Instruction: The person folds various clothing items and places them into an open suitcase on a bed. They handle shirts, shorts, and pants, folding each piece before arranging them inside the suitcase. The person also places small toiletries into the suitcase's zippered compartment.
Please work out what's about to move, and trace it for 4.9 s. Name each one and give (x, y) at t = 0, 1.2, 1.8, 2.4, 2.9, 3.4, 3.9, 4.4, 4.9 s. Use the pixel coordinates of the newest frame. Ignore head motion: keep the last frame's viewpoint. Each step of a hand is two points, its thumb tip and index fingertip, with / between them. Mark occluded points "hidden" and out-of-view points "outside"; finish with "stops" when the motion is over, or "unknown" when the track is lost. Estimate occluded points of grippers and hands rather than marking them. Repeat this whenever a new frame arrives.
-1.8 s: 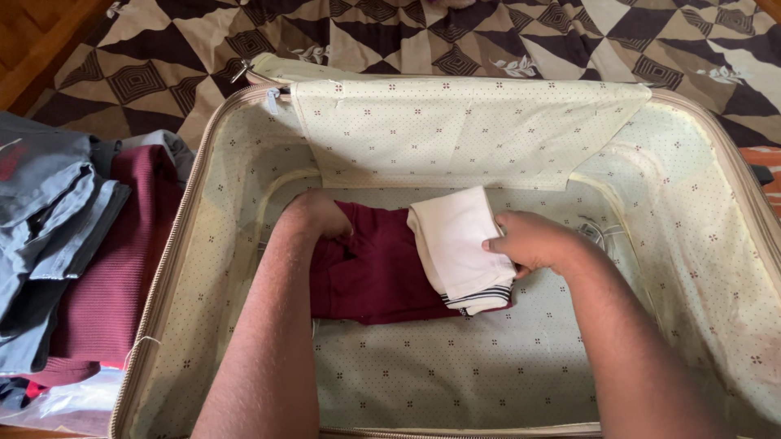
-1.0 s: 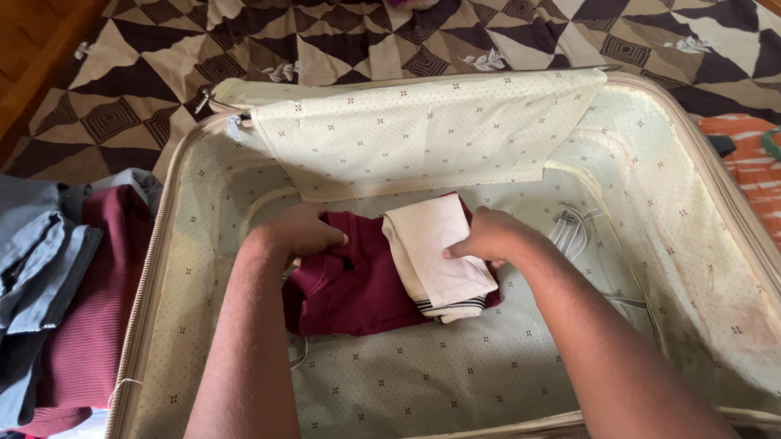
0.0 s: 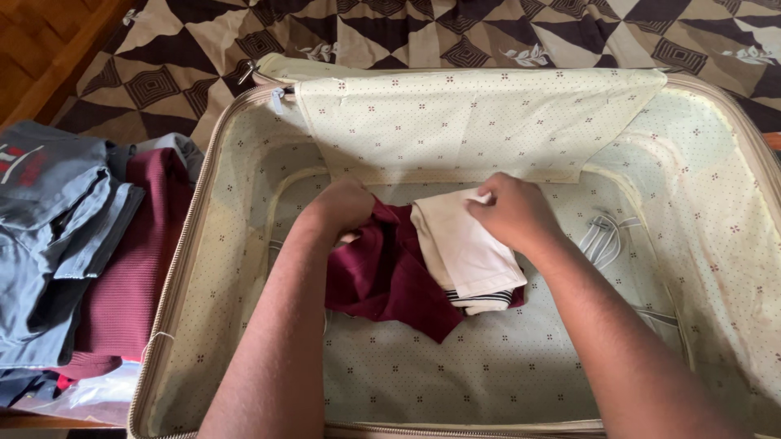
maroon and cream sweatshirt: (415, 262) (405, 260) (407, 256) (436, 259) (460, 246) (465, 248) (457, 248) stops
left hand: (363, 209)/(369, 217) (362, 213)/(362, 225) (399, 203)/(392, 228) (416, 197)/(399, 183) (427, 212)/(415, 225) (461, 265)/(412, 211) (465, 264)/(415, 210) (463, 266)/(418, 210) (464, 269)/(420, 215)
right hand: (466, 211)/(483, 202) (408, 271)/(401, 254) (393, 277)/(394, 228) (411, 251)/(405, 229) (484, 217)/(476, 201) (485, 216)/(486, 193) (495, 221)/(478, 202) (477, 255)/(508, 263) (494, 276)/(502, 244)

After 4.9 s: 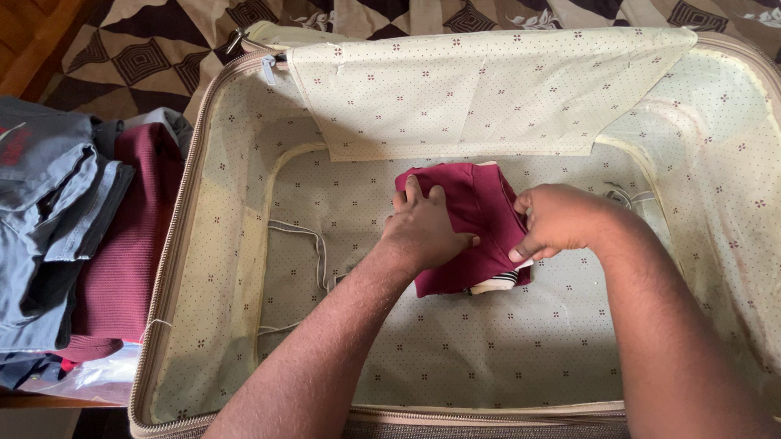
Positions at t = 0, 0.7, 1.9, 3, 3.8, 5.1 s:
maroon and cream sweatshirt: (470, 227) (477, 232) (472, 215) (483, 229) (450, 159) outside
left hand: (476, 248)/(431, 191) (469, 290)/(457, 190) (540, 269)/(469, 170) (482, 203)/(447, 203) (415, 150)/(390, 119) (214, 312)/(126, 273)
right hand: (509, 254)/(516, 222) (517, 243)/(537, 196) (478, 173)/(475, 173) (484, 191)/(475, 177) (530, 114)/(524, 122) (498, 186)/(492, 186)

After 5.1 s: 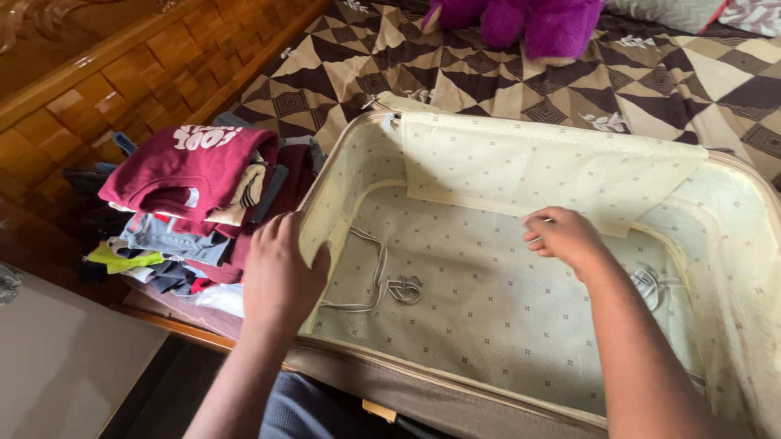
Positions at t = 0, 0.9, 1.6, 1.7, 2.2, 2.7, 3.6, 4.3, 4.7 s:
suitcase lid: (543, 122) (543, 122) (543, 122) (534, 120) (522, 124) (521, 105) (542, 15) (548, 11) outside
left hand: (328, 244)/(294, 206) (300, 272)/(299, 220) (399, 113)/(347, 92) (384, 93)/(353, 113) (388, 111)/(388, 127) (385, 100)/(387, 103) (378, 99)/(380, 68) (365, 101)/(364, 78) (302, 46)/(309, 25)
right hand: (530, 223)/(526, 224) (475, 297)/(489, 304) (491, 278)/(508, 283) (489, 279)/(507, 282) (484, 270)/(506, 266) (488, 262)/(509, 258) (577, 182)/(591, 176) (572, 181)/(597, 165) (576, 183)/(668, 139)

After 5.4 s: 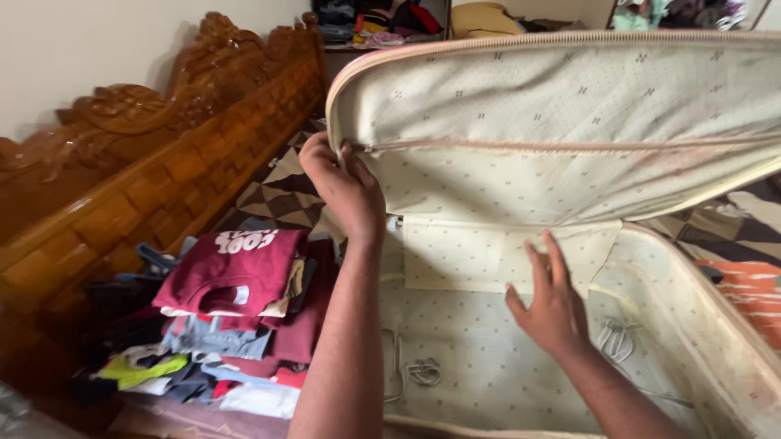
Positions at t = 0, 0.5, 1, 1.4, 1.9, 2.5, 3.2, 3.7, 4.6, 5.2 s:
suitcase lid: (555, 134) (533, 117) (555, 109) (541, 115) (522, 117) (531, 123) (514, 131) (533, 132) (555, 213) (559, 207)
metal pocket zipper pull: (370, 149) (370, 149) (370, 149) (381, 138) (598, 128) outside (772, 119) (772, 119) hidden hidden
bunch of toothbrushes, tubes and cable: hidden hidden hidden hidden hidden hidden hidden hidden (588, 221) (563, 232)
left hand: (345, 146)/(341, 147) (390, 148)/(355, 115) (383, 170)/(363, 123) (382, 171)/(355, 126) (376, 170)/(345, 126) (375, 172)/(345, 123) (378, 178)/(344, 132) (365, 163)/(344, 128) (513, 198)/(560, 169) (517, 199)/(553, 178)
right hand: (510, 285)/(531, 241) (483, 286)/(497, 241) (371, 128)/(384, 119) (385, 137)/(386, 135) (603, 133)/(608, 125) outside (599, 183)/(629, 123) (612, 162)/(676, 109) (541, 286)/(562, 260) (516, 225)/(506, 195)

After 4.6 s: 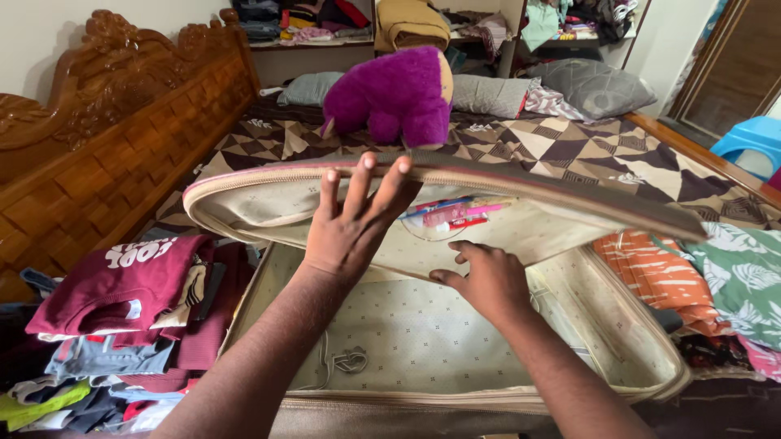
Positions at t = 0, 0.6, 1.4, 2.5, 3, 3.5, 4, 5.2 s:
suitcase lid: (439, 207) (444, 201) (440, 213) (435, 220) (443, 237) (433, 167) (445, 185) (435, 211)
bunch of toothbrushes, tubes and cable: (451, 213) (444, 225) (438, 235) (445, 306) (434, 365) (430, 389) (461, 371) (461, 371)
small mauve bottle: (442, 216) hidden hidden (426, 301) (415, 358) (442, 378) (469, 397) (469, 397)
left hand: (387, 199)/(419, 169) (389, 200)/(413, 178) (385, 222)/(406, 187) (380, 254)/(403, 221) (391, 271)/(408, 245) (368, 207)/(376, 195) (383, 222)/(392, 220) (352, 207)/(369, 177)
right hand: (433, 277)/(454, 249) (421, 221)/(409, 193) (441, 249)/(433, 225) (452, 316)/(461, 301) (451, 369)/(451, 354) (451, 404)/(449, 381) (443, 268)/(448, 248) (399, 261)/(393, 252)

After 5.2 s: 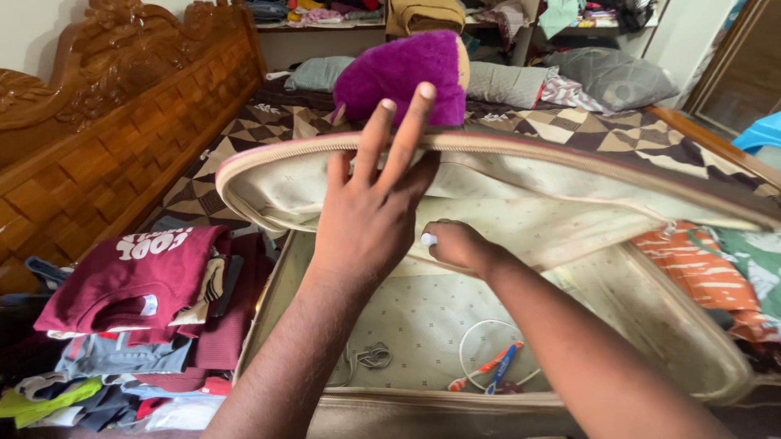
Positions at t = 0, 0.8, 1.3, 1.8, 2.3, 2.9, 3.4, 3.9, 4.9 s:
suitcase lid: (482, 195) (489, 144) (504, 149) (493, 155) (492, 140) (450, 79) (423, 186) stops
metal pocket zipper pull: hidden (697, 150) (678, 129) (559, 177) (264, 190) (264, 190) hidden hidden hidden
white charger plug: (428, 239) (469, 326) stops
small mauve bottle: (509, 388) (509, 388) (509, 388) (509, 388) (509, 388) (509, 388) (509, 388) (509, 388) (455, 288)
left hand: (406, 189)/(427, 156) (422, 189)/(441, 151) (324, 196)/(293, 137) (262, 184)/(266, 172) (244, 137)/(236, 131) (314, 122)/(305, 123) (426, 333)/(416, 311) (433, 368)/(428, 357) (458, 295)/(439, 299)
right hand: (432, 248)/(425, 238) (638, 172)/(663, 164) (657, 131)/(691, 125) (561, 170)/(567, 173) (255, 281)/(266, 280) (481, 308)/(490, 296) (465, 331)/(465, 327) (456, 306)/(452, 296) (466, 308)/(466, 307)

